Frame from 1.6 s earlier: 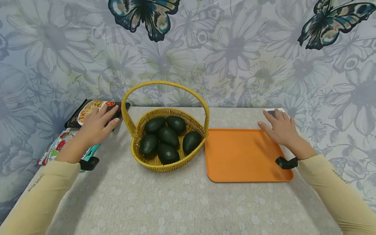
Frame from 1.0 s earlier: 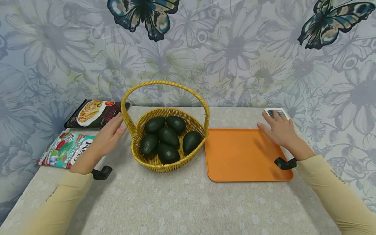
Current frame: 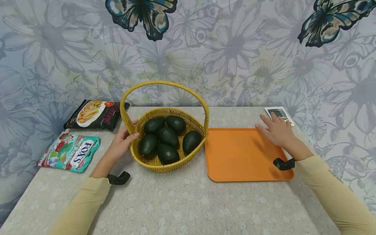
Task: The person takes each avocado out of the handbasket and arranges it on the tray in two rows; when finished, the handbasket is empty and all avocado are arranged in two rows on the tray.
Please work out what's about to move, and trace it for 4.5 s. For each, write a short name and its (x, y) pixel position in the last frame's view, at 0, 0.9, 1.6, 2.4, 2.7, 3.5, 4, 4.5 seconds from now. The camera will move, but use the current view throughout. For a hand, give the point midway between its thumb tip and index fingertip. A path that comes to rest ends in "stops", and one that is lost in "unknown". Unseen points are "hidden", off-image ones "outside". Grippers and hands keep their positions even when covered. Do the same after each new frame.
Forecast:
right hand: (253, 120) (251, 119) (227, 129) (191, 142) (176, 140) (156, 151) (156, 155) (153, 157)

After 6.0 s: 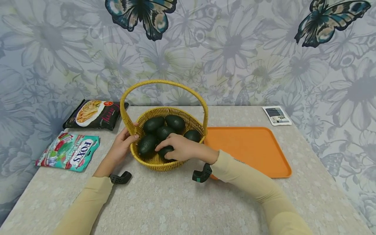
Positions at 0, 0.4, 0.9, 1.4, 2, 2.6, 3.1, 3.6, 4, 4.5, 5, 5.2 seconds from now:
dark green avocado: (169, 152) (170, 148) (174, 144) (191, 143) (218, 146) (216, 137) (215, 135) stops
right hand: (156, 154) (158, 146) (165, 138) (184, 137) (211, 139) (210, 129) stops

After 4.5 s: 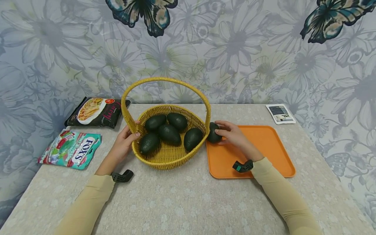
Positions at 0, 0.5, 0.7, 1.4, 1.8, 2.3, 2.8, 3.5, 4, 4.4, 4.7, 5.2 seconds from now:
right hand: (211, 126) (212, 125) (212, 125) (211, 126) (212, 125) (213, 125) (216, 123) (217, 123) (201, 137) (187, 142) (178, 139) (182, 141)

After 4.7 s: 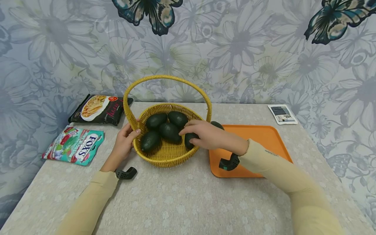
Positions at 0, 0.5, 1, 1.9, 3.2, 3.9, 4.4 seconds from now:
dark green avocado: (193, 138) (192, 139) (188, 140) (176, 148) (175, 138) (172, 136) (177, 134)
right hand: (181, 138) (185, 139) (180, 140) (166, 152) (164, 137) (164, 128) (169, 130)

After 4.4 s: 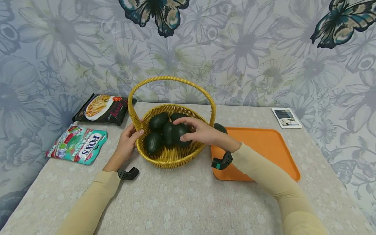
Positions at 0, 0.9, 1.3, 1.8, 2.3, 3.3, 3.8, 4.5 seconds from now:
dark green avocado: (181, 135) (185, 136) (191, 138) (207, 146) (221, 151) (247, 135) stops
right hand: (173, 131) (177, 132) (183, 133) (200, 144) (215, 149) (241, 130) (241, 130) (244, 127)

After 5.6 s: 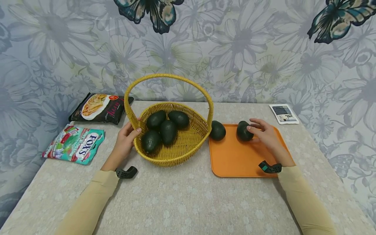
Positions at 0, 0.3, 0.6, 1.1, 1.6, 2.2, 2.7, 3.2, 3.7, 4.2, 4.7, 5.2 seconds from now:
dark green avocado: (168, 133) (168, 133) (168, 133) (168, 133) (168, 133) (168, 133) (168, 133) (170, 135) (172, 137) (172, 138) (172, 138) (173, 141)
right hand: (244, 122) (250, 119) (252, 116) (236, 123) (206, 131) (176, 133) (164, 131) (162, 133) (163, 138) (163, 138) (163, 140) (162, 142)

